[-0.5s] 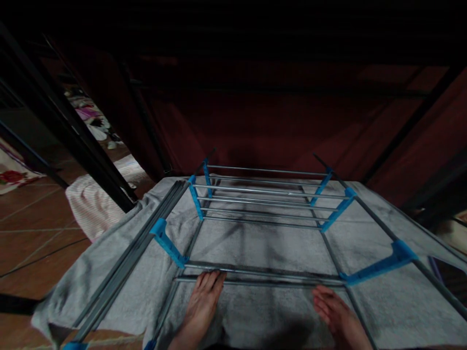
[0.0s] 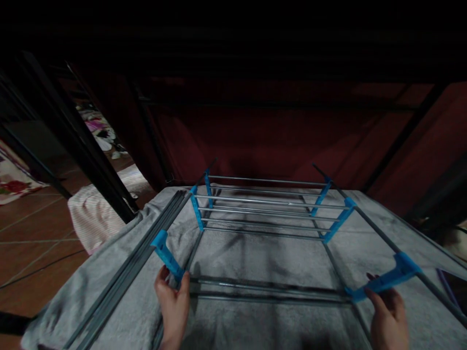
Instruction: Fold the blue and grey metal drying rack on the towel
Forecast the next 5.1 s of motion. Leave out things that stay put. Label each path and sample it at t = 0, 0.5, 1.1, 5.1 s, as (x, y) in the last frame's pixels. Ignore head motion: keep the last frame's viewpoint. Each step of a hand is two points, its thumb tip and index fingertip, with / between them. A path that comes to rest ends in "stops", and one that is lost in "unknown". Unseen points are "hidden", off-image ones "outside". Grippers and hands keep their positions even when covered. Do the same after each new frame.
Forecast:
blue and grey metal rack: (263, 241) (260, 235) (258, 232) (259, 237)
left hand: (187, 273)/(171, 268) (183, 255)/(182, 262) (186, 256)/(185, 261) unknown

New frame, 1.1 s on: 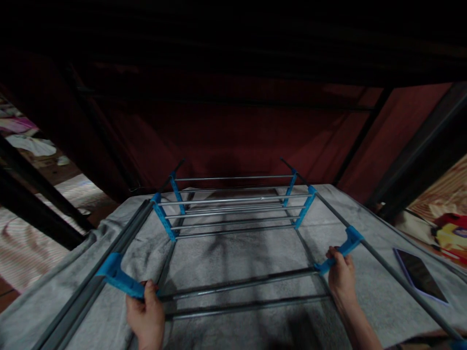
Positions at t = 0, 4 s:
right hand: (332, 251)/(333, 253) (268, 319)/(265, 310)

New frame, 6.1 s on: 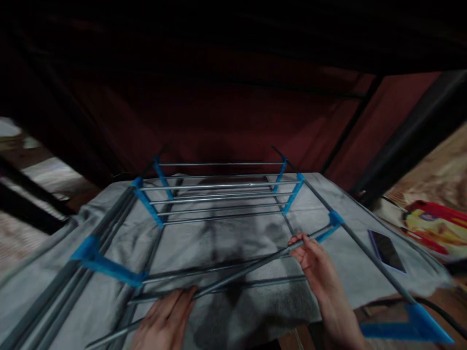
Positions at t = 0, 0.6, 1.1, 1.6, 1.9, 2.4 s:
grey metal rod: (241, 273) (240, 281) (251, 275) (248, 270) (245, 269) (245, 266)
left hand: (186, 315)/(199, 294) (215, 296)/(227, 281) (221, 285)/(227, 279) (221, 280)/(224, 274) (220, 278)/(222, 272) (212, 277)/(221, 272)
right hand: (305, 239)/(300, 239) (285, 270)/(283, 265) (281, 270)/(279, 266) (277, 267)/(275, 262) (273, 265)/(273, 261) (273, 262)/(273, 259)

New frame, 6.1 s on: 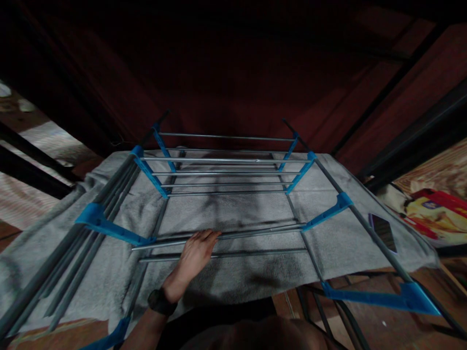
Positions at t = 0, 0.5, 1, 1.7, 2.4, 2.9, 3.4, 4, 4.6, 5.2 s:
grey metal rod: (226, 236) (226, 237) (227, 236) (229, 237) (232, 241) (241, 240) (242, 238) (242, 237) (243, 237) (234, 234)
left hand: (214, 241)/(220, 234) (215, 241)/(222, 235) (214, 241)/(222, 234) (215, 242)/(222, 237) (214, 249)/(226, 240) (222, 246)/(231, 242) (219, 245)/(229, 238) (220, 245)/(230, 236) (218, 245)/(229, 236) (214, 241)/(227, 232)

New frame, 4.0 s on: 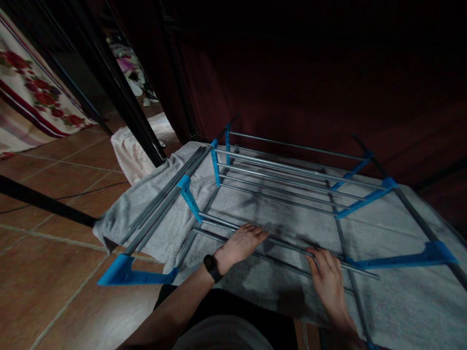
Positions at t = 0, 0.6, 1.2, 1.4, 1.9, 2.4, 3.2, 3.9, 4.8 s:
grey metal rod: (280, 243) (281, 244) (273, 237) (277, 238) (275, 238) (274, 237) (271, 239) (272, 239) (265, 237)
left hand: (258, 241)/(269, 237) (258, 241)/(268, 237) (253, 235)/(266, 233) (256, 235)/(266, 232) (254, 234)/(266, 232) (254, 234)/(266, 232) (270, 243)/(280, 239) (310, 269)/(316, 268) (262, 263)/(264, 258)
right hand: (309, 260)/(306, 252) (309, 259)/(306, 251) (308, 252)/(301, 245) (309, 252)/(303, 243) (376, 280)/(388, 275) (374, 259)/(365, 256) (364, 251)/(364, 262) (364, 252)/(362, 260) (365, 248)/(361, 259)

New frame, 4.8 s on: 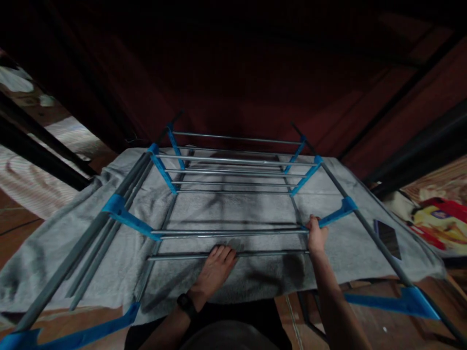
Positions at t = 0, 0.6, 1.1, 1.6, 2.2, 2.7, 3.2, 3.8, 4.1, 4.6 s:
left hand: (234, 260)/(236, 255) (233, 260)/(235, 255) (233, 261)/(236, 254) (263, 247)/(273, 237) (292, 238)/(299, 233) (300, 240)/(302, 240) (302, 240)/(304, 238) (301, 235)/(306, 235) (303, 234)/(309, 234) (311, 234)/(310, 232)

